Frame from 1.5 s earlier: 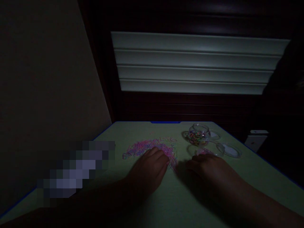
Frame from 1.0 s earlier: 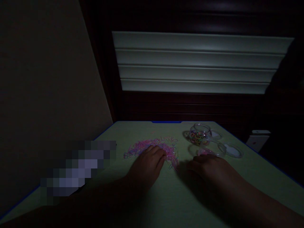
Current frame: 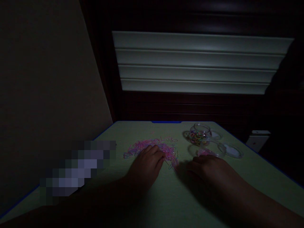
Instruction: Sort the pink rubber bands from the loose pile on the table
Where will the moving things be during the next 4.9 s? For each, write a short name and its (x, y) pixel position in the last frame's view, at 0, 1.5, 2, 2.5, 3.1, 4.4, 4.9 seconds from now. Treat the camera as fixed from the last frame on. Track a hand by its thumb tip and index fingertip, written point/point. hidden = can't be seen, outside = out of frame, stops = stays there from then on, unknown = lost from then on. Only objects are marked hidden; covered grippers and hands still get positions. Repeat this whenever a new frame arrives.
pink rubber band: hidden (173, 162) (177, 166) (180, 167) hidden hidden hidden
left hand: (163, 159)/(166, 159) (168, 164)/(171, 165) (171, 168)/(173, 169) (172, 170)/(173, 171) (170, 169)/(173, 169) (170, 168)/(173, 169) (168, 165)/(171, 166)
right hand: (192, 171)/(191, 176) (190, 171)/(189, 175) (188, 172)/(187, 175) (192, 173)/(190, 178) (205, 158)/(201, 156) (222, 153)/(213, 151) (196, 166)/(195, 172)

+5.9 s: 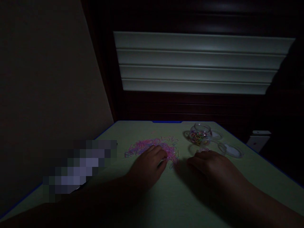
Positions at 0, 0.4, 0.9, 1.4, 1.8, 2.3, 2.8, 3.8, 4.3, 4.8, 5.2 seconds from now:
left hand: (166, 161)/(168, 161) (167, 161)/(170, 162) (166, 159)/(168, 161) (168, 159)/(169, 161) (168, 160)/(169, 161) (166, 158)/(170, 159) (167, 158)/(170, 159) (167, 161)/(171, 161) (170, 168)/(175, 166) stops
right hand: (196, 167)/(194, 173) (195, 168)/(194, 174) (193, 167)/(193, 173) (194, 167)/(193, 173) (194, 168)/(193, 173) (194, 169)/(193, 174) (194, 168)/(193, 174) (193, 168)/(193, 174) (195, 173)/(185, 172) (194, 171)/(185, 173) (193, 173)/(190, 177)

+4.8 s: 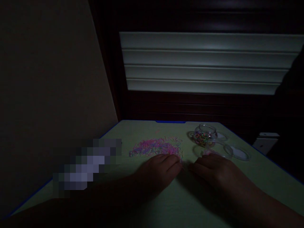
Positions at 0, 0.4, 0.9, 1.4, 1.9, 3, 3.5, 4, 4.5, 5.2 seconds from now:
left hand: (176, 170)/(181, 168) (176, 169)/(181, 166) (175, 166)/(179, 165) (174, 168)/(178, 167) (174, 168)/(178, 166) (176, 171)/(174, 170) (174, 168)/(176, 169) (172, 165)/(173, 168) (172, 160)/(174, 162) (172, 163)/(175, 164)
right hand: (199, 172)/(190, 174) (199, 174)/(195, 178) (208, 163)/(203, 162) (232, 154)/(223, 155) (230, 155)/(220, 154) (202, 176)/(198, 179) (201, 177)/(197, 179) (201, 176)/(196, 178) (200, 176)/(196, 178) (194, 172)/(193, 175)

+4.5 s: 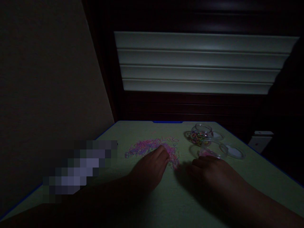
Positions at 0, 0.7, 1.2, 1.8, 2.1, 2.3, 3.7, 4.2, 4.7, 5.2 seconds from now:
left hand: (168, 160)/(170, 163) (168, 163)/(171, 164) (171, 170)/(174, 169) (173, 171)/(177, 171) (173, 172)/(176, 172) (173, 172)/(176, 173) (170, 171)/(176, 170) (171, 171)/(175, 171) (172, 172)/(174, 172) (172, 171)/(172, 173)
right hand: (195, 176)/(191, 178) (189, 172)/(188, 175) (187, 178)/(186, 180) (193, 178)/(187, 182) (198, 176)/(190, 179) (197, 175)/(190, 178) (226, 153)/(218, 152) (226, 154)/(217, 153) (225, 153)/(216, 151) (224, 154)/(214, 149)

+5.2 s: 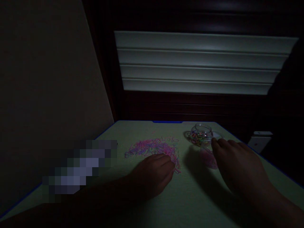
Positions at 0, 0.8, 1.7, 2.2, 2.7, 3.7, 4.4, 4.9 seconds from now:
left hand: (172, 171)/(173, 173) (173, 170)/(172, 170) (173, 168)/(172, 168) (170, 166)/(171, 168) (171, 164)/(173, 164) (174, 173)/(177, 173) (174, 173)/(177, 174) (173, 170)/(177, 171)
right hand: (224, 153)/(214, 149) (197, 170)/(194, 175) (196, 171)/(193, 177) (195, 173)/(194, 178) (195, 173)/(194, 178) (184, 177)/(184, 179) stops

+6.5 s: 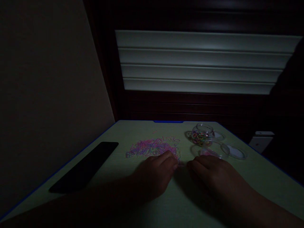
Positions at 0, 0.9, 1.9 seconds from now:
right hand: (195, 173)/(194, 179) (214, 156)/(208, 154) (233, 155)/(221, 148)

